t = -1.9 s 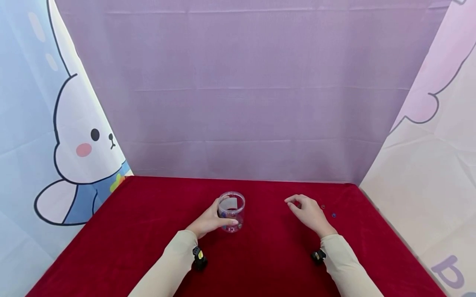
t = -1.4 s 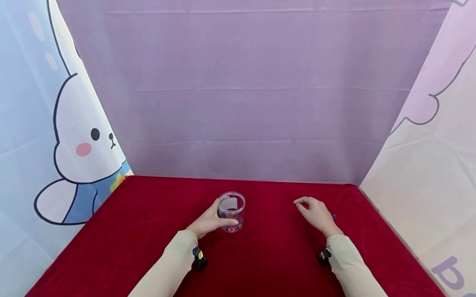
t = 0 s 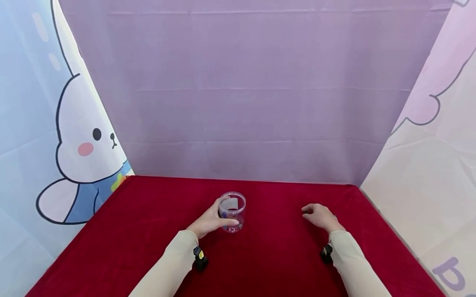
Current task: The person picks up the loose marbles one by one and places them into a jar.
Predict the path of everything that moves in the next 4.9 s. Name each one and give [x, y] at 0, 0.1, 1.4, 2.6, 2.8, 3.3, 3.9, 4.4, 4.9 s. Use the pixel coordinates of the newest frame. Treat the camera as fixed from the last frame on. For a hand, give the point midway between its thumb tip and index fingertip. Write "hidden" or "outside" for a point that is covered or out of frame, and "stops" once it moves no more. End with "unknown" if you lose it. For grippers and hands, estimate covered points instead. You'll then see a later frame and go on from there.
dark glass marble: hidden hidden [308, 212] [303, 210] [298, 209] [286, 204] [273, 201] [259, 202] [243, 202]
right hand: [302, 214] [303, 214] [305, 215] [300, 213] [296, 212] [285, 206] [271, 204] [256, 204] [240, 204]

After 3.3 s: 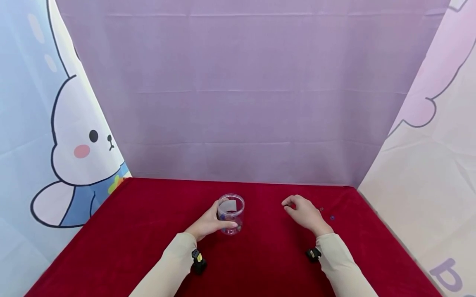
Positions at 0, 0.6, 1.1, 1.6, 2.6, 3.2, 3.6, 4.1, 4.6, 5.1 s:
dark glass marble: [285, 205] [272, 203] [257, 204] [242, 204] hidden hidden hidden hidden hidden hidden
right hand: [283, 207] [270, 206] [254, 206] [239, 206] [233, 209] [242, 206] [253, 206] [267, 209] [283, 211] [302, 212]

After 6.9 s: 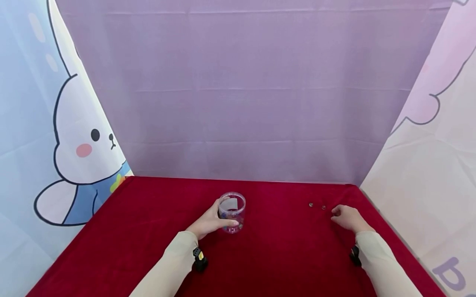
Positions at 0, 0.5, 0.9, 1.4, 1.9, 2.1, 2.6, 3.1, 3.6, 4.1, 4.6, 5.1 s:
blue glass marble: [334, 215] [334, 215] hidden hidden hidden hidden [295, 205] [273, 202] [258, 199] [242, 201] [236, 204] hidden
right hand: [332, 216] [333, 218] [334, 219] [332, 218] [319, 216] [310, 212] [294, 208] [271, 205] [255, 203] [239, 204] stops

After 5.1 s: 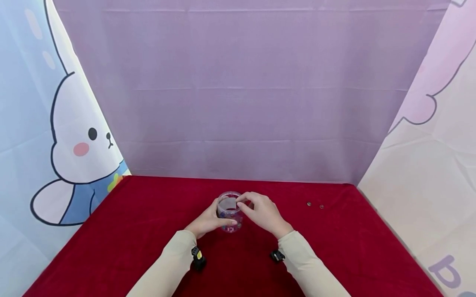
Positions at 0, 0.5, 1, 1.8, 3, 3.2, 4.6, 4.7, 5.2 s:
right hand: [235, 204] [242, 203] [264, 200] [295, 200] [319, 205] [320, 206] [321, 207] [320, 207] [315, 204]

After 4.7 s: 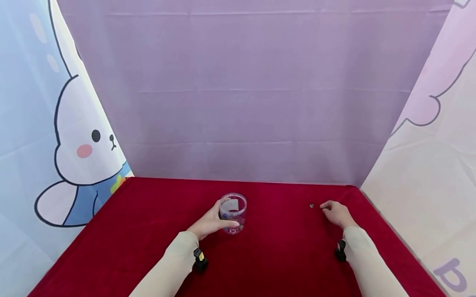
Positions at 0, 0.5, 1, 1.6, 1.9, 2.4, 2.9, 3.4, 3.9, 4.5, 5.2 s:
reddish glass marble: [322, 208] [318, 204] [311, 201] [296, 200] [287, 198] [270, 197] [257, 198] [245, 201] [238, 206] hidden hidden
right hand: [322, 209] [317, 205] [310, 203] [295, 200] [286, 200] [269, 199] [254, 201] [242, 204] [235, 209] [240, 206] [252, 205]

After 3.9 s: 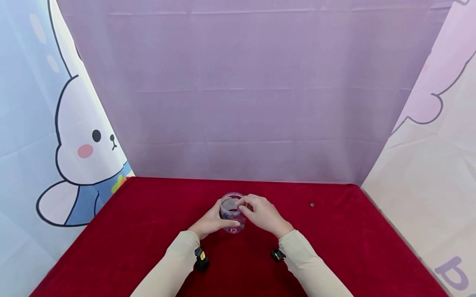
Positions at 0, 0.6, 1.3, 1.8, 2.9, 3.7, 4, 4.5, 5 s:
right hand: [236, 208] [241, 205] [253, 204] [270, 205] [302, 197] [308, 202] [309, 203] [311, 206] [312, 207]

